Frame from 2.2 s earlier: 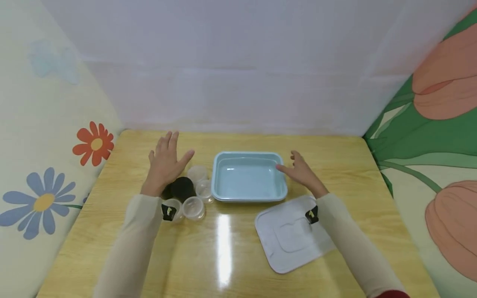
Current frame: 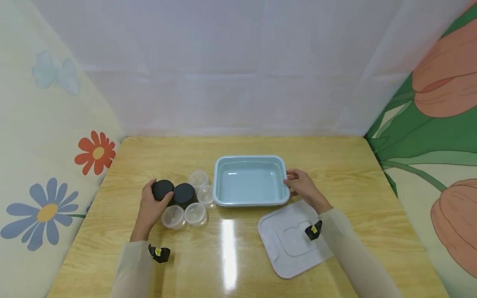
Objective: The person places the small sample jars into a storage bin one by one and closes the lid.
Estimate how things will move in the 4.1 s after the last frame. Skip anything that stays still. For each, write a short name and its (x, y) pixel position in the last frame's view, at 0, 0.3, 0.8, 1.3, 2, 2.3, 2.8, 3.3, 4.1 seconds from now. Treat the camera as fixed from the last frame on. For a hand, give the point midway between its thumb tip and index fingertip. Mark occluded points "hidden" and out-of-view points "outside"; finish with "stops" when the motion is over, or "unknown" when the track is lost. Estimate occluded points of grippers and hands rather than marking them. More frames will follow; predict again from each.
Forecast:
black round jar: (164, 191) (164, 191) (163, 192) (162, 192) (156, 189) (156, 186) (159, 180) (167, 172) (189, 165)
left hand: (155, 184) (153, 185) (153, 188) (152, 189) (146, 185) (146, 182) (150, 175) (159, 168) (182, 161)

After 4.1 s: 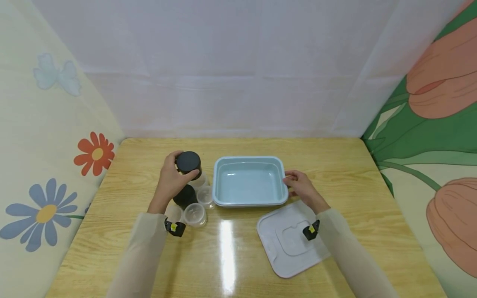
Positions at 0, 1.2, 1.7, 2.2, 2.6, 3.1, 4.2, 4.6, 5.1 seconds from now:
black round jar: (189, 165) (230, 161) (242, 160) (255, 165) (261, 168) (265, 170) (267, 171) stops
left hand: (181, 161) (223, 158) (236, 157) (248, 162) (254, 166) (258, 169) (259, 170) (254, 171) (243, 167)

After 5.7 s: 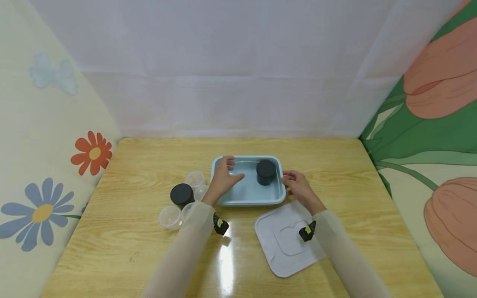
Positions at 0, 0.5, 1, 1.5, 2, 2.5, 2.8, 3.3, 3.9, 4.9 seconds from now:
clear plastic sample cup: (171, 218) (171, 218) (171, 218) (171, 218) (171, 218) (171, 218) (171, 218) (171, 218) (170, 217) (161, 213)
left hand: (231, 166) (218, 165) (205, 167) (188, 171) (172, 180) (160, 192) (160, 201) (163, 210) (164, 214) (155, 210)

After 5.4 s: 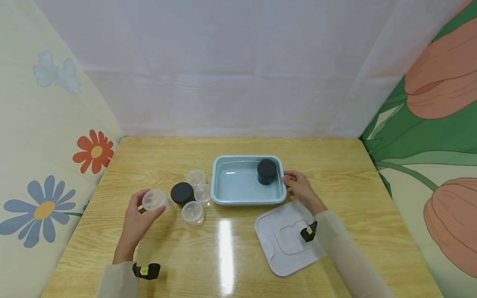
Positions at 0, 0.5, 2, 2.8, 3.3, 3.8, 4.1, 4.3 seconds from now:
clear plastic sample cup: (155, 201) (159, 187) (202, 170) (227, 172) (243, 176) (250, 180) (252, 182) (255, 185)
left hand: (149, 198) (153, 185) (197, 168) (223, 170) (238, 174) (245, 179) (246, 181) (248, 184)

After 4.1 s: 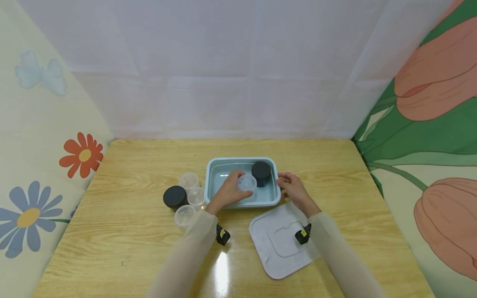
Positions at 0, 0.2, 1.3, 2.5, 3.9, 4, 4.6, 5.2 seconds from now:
clear plastic sample cup: (247, 185) (249, 187) (256, 191) (261, 191) stops
left hand: (241, 184) (243, 187) (248, 192) (249, 192) (224, 182) (223, 182) (209, 181) (185, 182)

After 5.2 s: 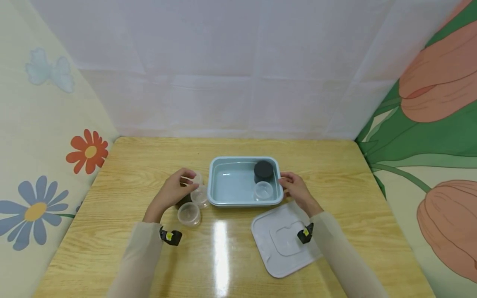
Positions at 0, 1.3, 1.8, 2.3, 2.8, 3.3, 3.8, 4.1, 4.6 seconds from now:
black round jar: (183, 199) (183, 199) (178, 195) (178, 194) (178, 195) (177, 193) (175, 188) (175, 185) (180, 180)
left hand: (188, 180) (171, 187) (171, 190) (172, 192) (172, 193) (170, 190) (167, 185) (167, 181) (173, 176)

